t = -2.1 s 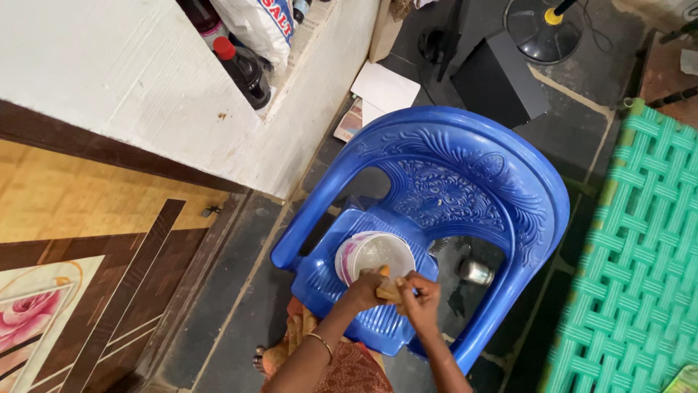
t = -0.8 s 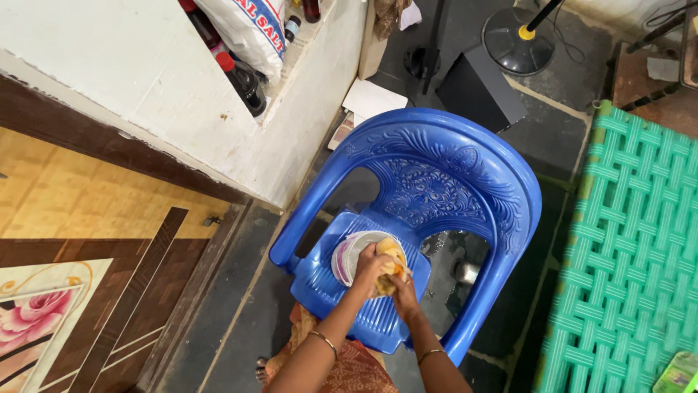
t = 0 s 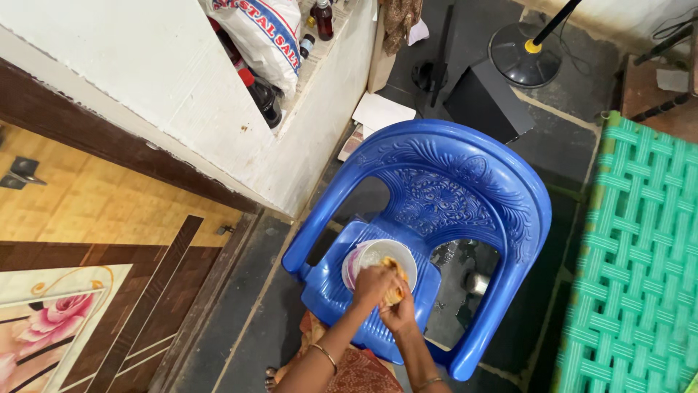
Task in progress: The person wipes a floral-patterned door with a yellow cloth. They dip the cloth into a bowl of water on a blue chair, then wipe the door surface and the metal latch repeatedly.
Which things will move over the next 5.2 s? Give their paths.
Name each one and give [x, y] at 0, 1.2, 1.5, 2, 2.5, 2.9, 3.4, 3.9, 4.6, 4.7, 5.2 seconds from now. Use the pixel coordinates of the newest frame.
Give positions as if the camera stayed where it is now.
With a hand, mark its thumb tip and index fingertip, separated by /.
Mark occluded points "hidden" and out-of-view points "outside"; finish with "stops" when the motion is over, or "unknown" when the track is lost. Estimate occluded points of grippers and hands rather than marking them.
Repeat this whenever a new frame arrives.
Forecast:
yellow-orange cloth: [394, 283] [401, 282] [387, 271] [408, 283] [455, 329] [431, 302] hidden hidden [387, 256] [376, 255] [239, 281]
left hand: [394, 270]/[391, 277] [411, 284]/[409, 273] [396, 265]/[395, 260] [413, 235]/[420, 258] [428, 287]/[464, 329] [471, 260]/[444, 284] [436, 250]/[423, 266] [423, 247]/[413, 266] [393, 260]/[381, 232] [381, 269]/[366, 237] [212, 306]/[209, 295]
right hand: [401, 273]/[387, 268] [383, 293]/[385, 292] [371, 277]/[376, 273] [397, 288]/[392, 294] [504, 367]/[494, 345] [429, 306]/[421, 307] [391, 278]/[396, 277] [387, 274]/[395, 264] [383, 275]/[398, 246] [378, 275]/[390, 243] [280, 284]/[275, 266]

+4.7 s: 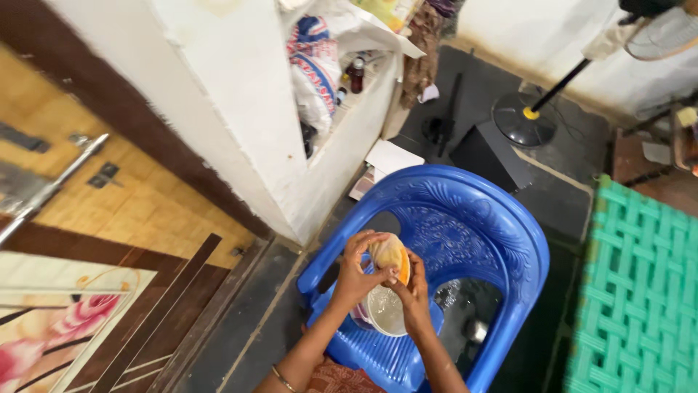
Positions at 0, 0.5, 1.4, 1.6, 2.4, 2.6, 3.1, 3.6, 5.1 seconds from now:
yellow-orange cloth: [390, 259] [280, 258] outside outside outside outside outside outside hidden
left hand: [394, 270]/[384, 241] [254, 277]/[253, 267] outside outside outside outside outside outside unknown
right hand: [391, 277]/[402, 252] [313, 265]/[311, 250] outside outside outside outside outside outside unknown

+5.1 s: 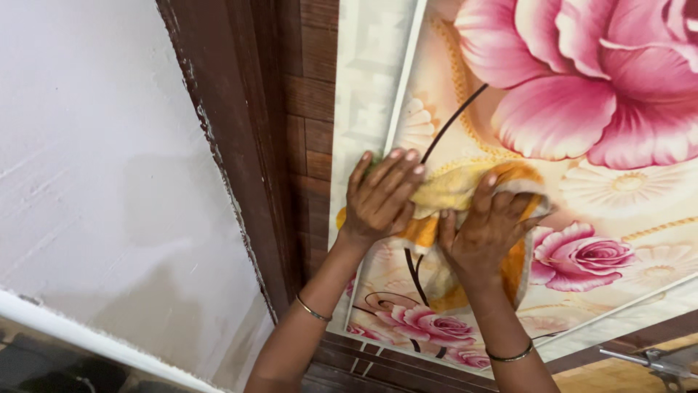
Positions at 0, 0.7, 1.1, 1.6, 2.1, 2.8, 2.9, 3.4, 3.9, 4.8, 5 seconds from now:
yellow-orange cloth: [464, 207] [419, 219] [407, 160] [334, 191] [347, 227] [518, 167] [539, 166] [683, 211] outside outside outside
left hand: [407, 187]/[417, 164] [373, 202]/[370, 180] [350, 198]/[350, 182] [343, 235]/[322, 206] [374, 277]/[335, 234] [545, 241]/[514, 158] [566, 244]/[537, 160] outside/[696, 208] outside outside outside
right hand: [448, 205]/[495, 173] [387, 224]/[382, 195] [373, 168]/[386, 116] [318, 176]/[301, 150] [358, 252]/[343, 232] [503, 184]/[546, 150] [525, 187]/[572, 154] [664, 224]/outside outside [618, 301]/[668, 274] [687, 283]/outside

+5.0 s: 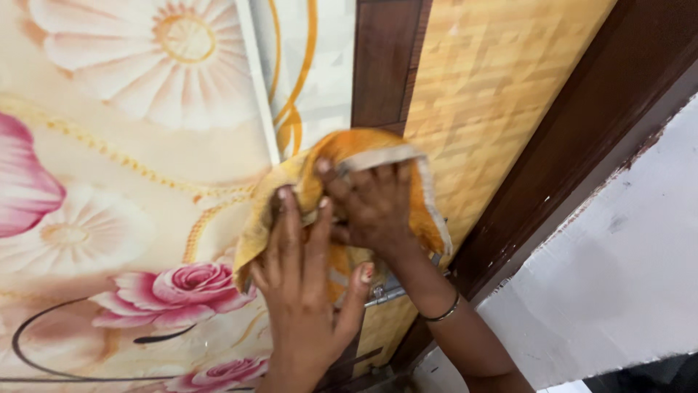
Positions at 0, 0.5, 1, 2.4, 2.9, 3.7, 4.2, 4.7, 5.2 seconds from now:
yellow-orange cloth: [344, 202] [438, 140] [444, 204] [127, 185] [33, 281] outside outside outside outside
left hand: [363, 262]/[322, 204] [437, 235]/[411, 181] [423, 265]/[420, 234] [103, 251]/[38, 204] [8, 348]/outside outside outside outside outside
right hand: [312, 216]/[323, 159] [420, 151]/[480, 95] [437, 198]/[487, 174] [64, 197]/[111, 83] outside outside outside outside outside

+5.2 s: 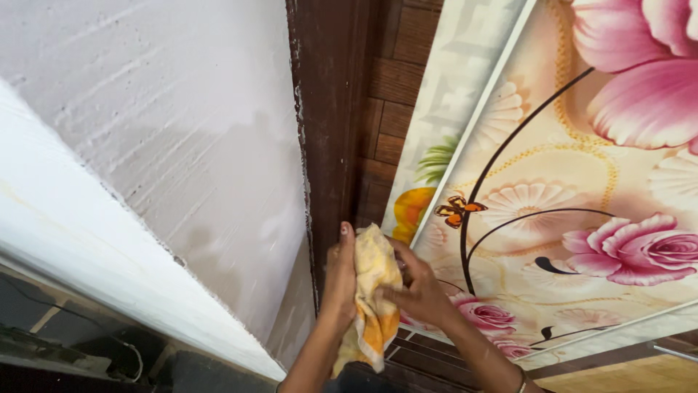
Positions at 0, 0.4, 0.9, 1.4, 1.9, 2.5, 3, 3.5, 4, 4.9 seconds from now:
yellow-orange cloth: [371, 293] [379, 97] [336, 211] [352, 260] [392, 128] [371, 258] [460, 123] [634, 91] outside outside
left hand: [347, 226]/[374, 245] [306, 253]/[282, 233] [311, 266]/[305, 253] [329, 267]/[310, 213] [341, 265]/[329, 209] [372, 256]/[341, 208] [419, 257]/[371, 211] [502, 218]/[493, 152] [544, 159]/[537, 85] outside
right hand: [376, 290]/[382, 243] [376, 125]/[394, 85] [310, 219]/[321, 202] [346, 274]/[345, 257] [391, 156]/[381, 116] [373, 283]/[369, 263] [415, 156]/[457, 112] [553, 111]/[651, 52] outside unknown

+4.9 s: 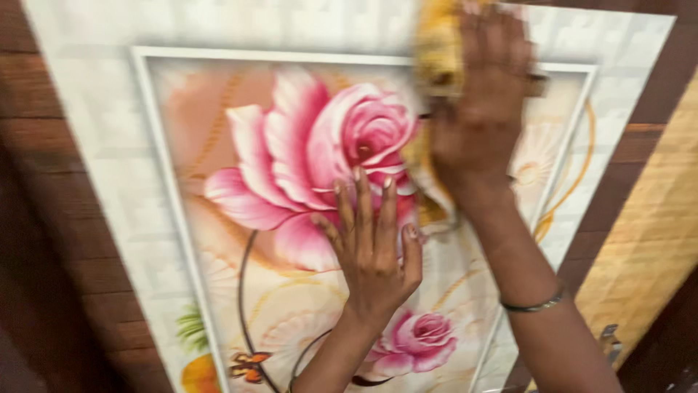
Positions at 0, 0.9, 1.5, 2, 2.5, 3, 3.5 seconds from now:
yellow-orange cloth: [453, 98] [531, 114] outside outside outside outside [114, 22]
left hand: [403, 225]/[387, 182] [488, 153]/[463, 99] outside [670, 156]/outside [576, 56]/outside [320, 87]/outside [185, 182]/[92, 127]
right hand: [444, 88]/[475, 18] [487, 130]/[510, 78] outside outside outside outside [69, 95]/outside

